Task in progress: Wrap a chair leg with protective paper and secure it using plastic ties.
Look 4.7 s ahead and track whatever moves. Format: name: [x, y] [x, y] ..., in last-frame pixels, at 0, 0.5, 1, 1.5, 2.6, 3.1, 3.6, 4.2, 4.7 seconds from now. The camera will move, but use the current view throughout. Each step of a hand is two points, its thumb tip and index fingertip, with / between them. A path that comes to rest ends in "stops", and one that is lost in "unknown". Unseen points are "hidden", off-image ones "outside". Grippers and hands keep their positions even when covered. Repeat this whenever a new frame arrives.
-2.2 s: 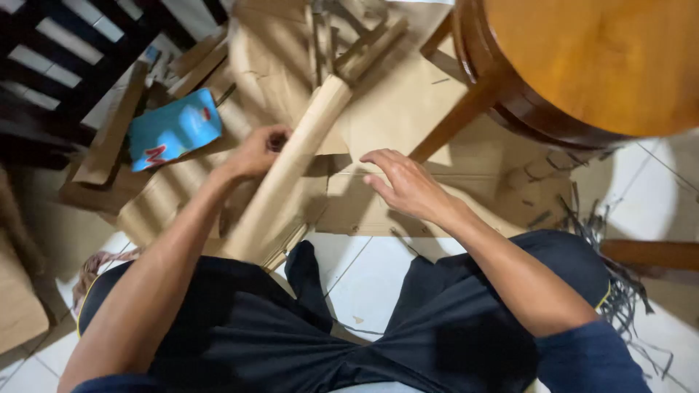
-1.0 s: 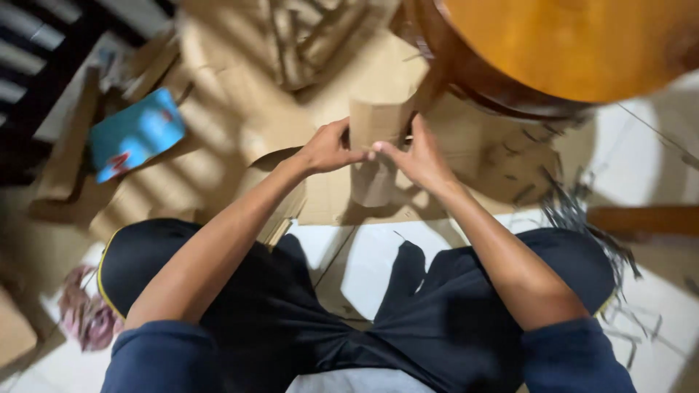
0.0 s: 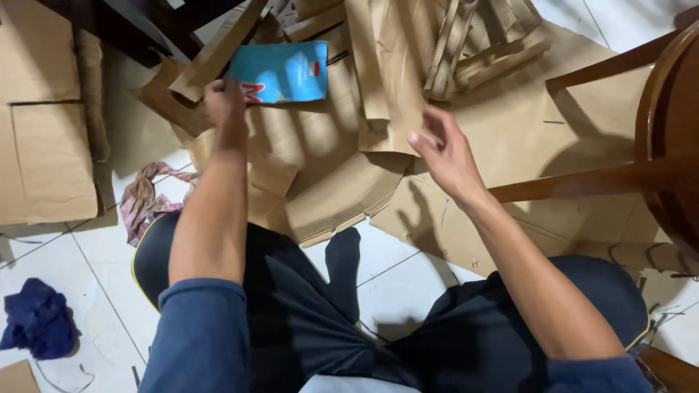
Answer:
rolled brown cardboard sleeve: [222, 46] [218, 40] outside [496, 222] [526, 251] [563, 258] outside outside outside
round-seated wooden chair: [677, 142] [677, 142] [677, 142] [677, 142] [677, 142] [677, 142] outside outside outside
flat dark brown cardboard scrap: [173, 96] [173, 96] [173, 96] [173, 96] hidden [218, 92] stops
left hand: [234, 78]/[225, 83] [170, 60]/[182, 59] [252, 19]/[276, 15] [446, 155]/[448, 154] unknown
right hand: [410, 139]/[426, 107] [472, 189]/[472, 166] [521, 191]/[520, 164] [485, 245]/[521, 211] [526, 261]/[557, 242] [555, 254]/[569, 260] outside outside outside

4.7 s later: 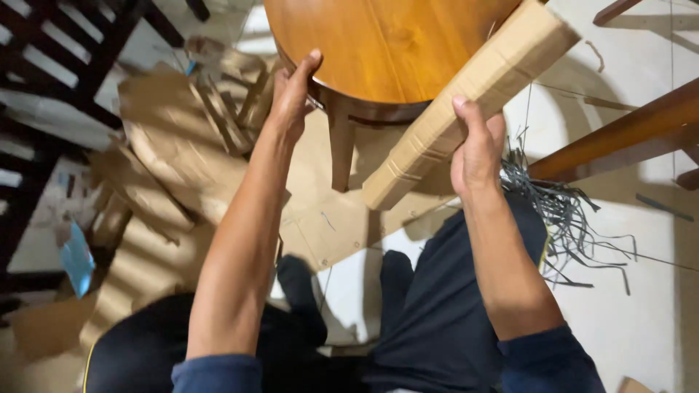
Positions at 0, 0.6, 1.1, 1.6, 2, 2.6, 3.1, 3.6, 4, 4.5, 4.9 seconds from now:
rolled brown cardboard sleeve: [467, 107] [455, 119] [465, 116] [407, 169] [369, 188] [352, 169] [357, 168] [360, 166] [362, 164] [360, 168] [359, 172]
round-seated wooden chair: [388, 33] [385, 30] [354, 48] [370, 71] stops
left hand: [316, 56]/[309, 68] [339, 52]/[325, 75] [329, 85]/[312, 106] [339, 136]/[311, 136] [358, 205]/[350, 171] [336, 169]/[324, 159] [360, 170]/[344, 144] [374, 169]/[345, 139] [377, 169]/[355, 140] [375, 172]/[357, 146] [377, 177]/[354, 148]
right hand: [465, 106]/[467, 91] [460, 111]/[469, 103] [464, 111]/[469, 95] [384, 190]/[407, 165] [350, 212]/[369, 177] [344, 182]/[381, 155] [361, 187]/[376, 163] [363, 176]/[368, 159] [366, 168]/[370, 159] [351, 179]/[359, 152] [352, 192]/[355, 174]

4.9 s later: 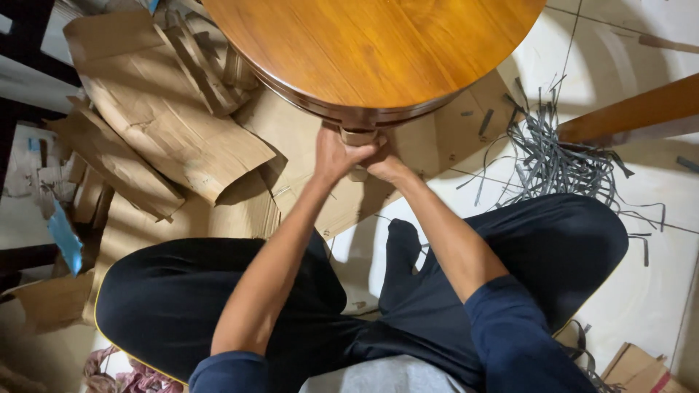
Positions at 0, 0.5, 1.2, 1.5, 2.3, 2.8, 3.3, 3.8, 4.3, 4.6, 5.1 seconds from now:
dark gray plastic tie: hidden hidden hidden hidden hidden hidden [614, 217] [625, 138] [475, 133] [406, 130] [317, 126]
left hand: [379, 152]/[351, 115] [376, 148]/[344, 113] [381, 156]/[360, 129] [384, 150]/[369, 128] [354, 149]/[351, 126] [363, 150]/[358, 129] [370, 150]/[361, 128] [368, 144]/[361, 125] [370, 140]/[357, 118] [363, 144]/[357, 125] [358, 151]/[356, 136]
right hand: [351, 163]/[355, 141] [346, 188]/[348, 170] [334, 178]/[341, 151] [335, 155]/[354, 127] [651, 281]/[662, 266] [555, 201]/[555, 196] [634, 205]/[634, 194] [610, 152]/[605, 150] [384, 119]/[387, 113] [363, 154]/[370, 140] [342, 157]/[366, 134]

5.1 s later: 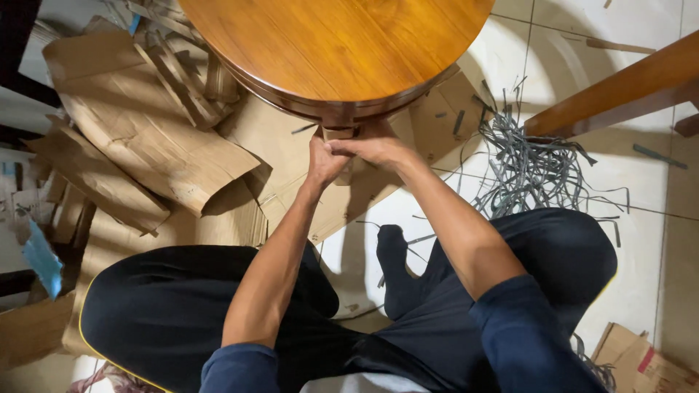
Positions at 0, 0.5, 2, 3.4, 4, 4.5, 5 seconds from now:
dark gray plastic tie: [306, 129] hidden [334, 180] [326, 168] [340, 166] [343, 144] [339, 141]
left hand: [347, 153]/[344, 139] [313, 137]/[316, 116] [323, 169]/[327, 169] [312, 151]/[319, 149] [335, 149]/[327, 163] [317, 148]/[326, 144] [293, 137]/[305, 144]
right hand: [332, 156]/[353, 135] [324, 155]/[349, 138] [350, 159]/[339, 152] [340, 161]/[332, 160] [348, 154]/[335, 151] [364, 142]/[360, 142] [378, 112]/[369, 113]

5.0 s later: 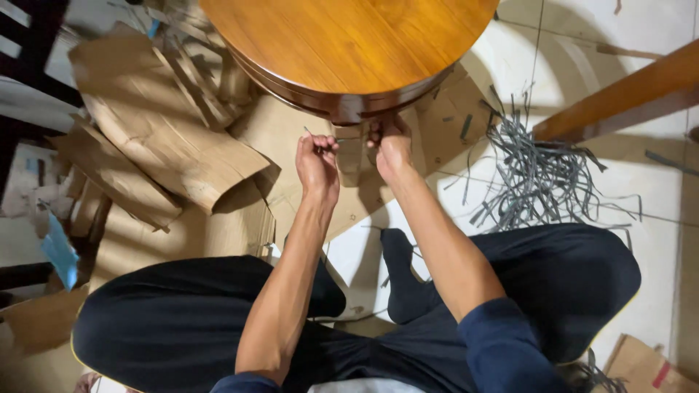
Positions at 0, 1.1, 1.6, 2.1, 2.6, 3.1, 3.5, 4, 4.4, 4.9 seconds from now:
dark gray plastic tie: [347, 139] [366, 129] [354, 139] [355, 152] [358, 145] [355, 142] [353, 142] [354, 143] [353, 138] [352, 135]
left hand: [304, 133]/[315, 140] [350, 138]/[348, 141] [348, 140]/[347, 140] [351, 139]/[350, 140] [348, 139]/[350, 141] [347, 145]/[345, 141] [351, 144]/[347, 140] [351, 148]/[349, 144] [333, 138]/[335, 138] [338, 143]/[327, 134]
right hand: [387, 111]/[378, 112] [405, 136]/[422, 119] [359, 146]/[358, 141] [353, 155]/[350, 156] [355, 146]/[353, 145] [353, 142]/[351, 140] [356, 139]/[353, 140] [355, 144]/[353, 142] [375, 139]/[369, 139] [392, 135]/[388, 136]

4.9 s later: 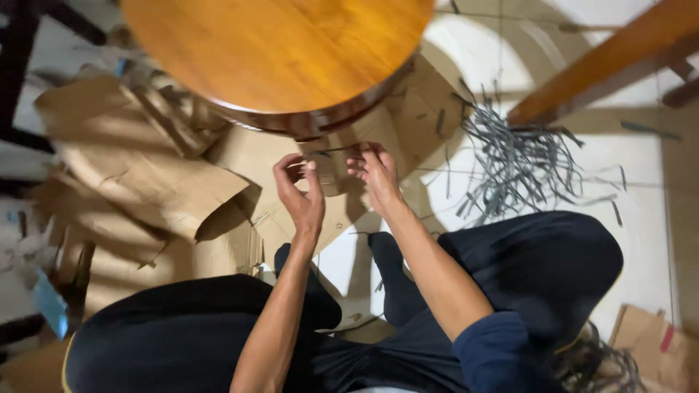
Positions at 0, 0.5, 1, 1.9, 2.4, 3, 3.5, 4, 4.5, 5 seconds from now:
dark gray plastic tie: hidden hidden hidden [369, 162] hidden hidden hidden [267, 148] [279, 169] [272, 166]
left hand: [310, 162]/[297, 154] [332, 181]/[302, 159] [333, 182]/[305, 160] [333, 174]/[298, 152] [333, 167]/[306, 140] [331, 165]/[312, 139] [303, 168]/[301, 149] [293, 154]/[295, 148] [299, 165]/[295, 159] [297, 164]/[295, 158]
right hand: [364, 145]/[361, 147] [443, 184]/[447, 176] [468, 189]/[475, 185] [377, 173]/[375, 157] [343, 141]/[337, 135] [326, 180]/[341, 155] [330, 177]/[338, 157] [308, 174]/[322, 151] [338, 165]/[343, 167] [336, 156]/[337, 159]

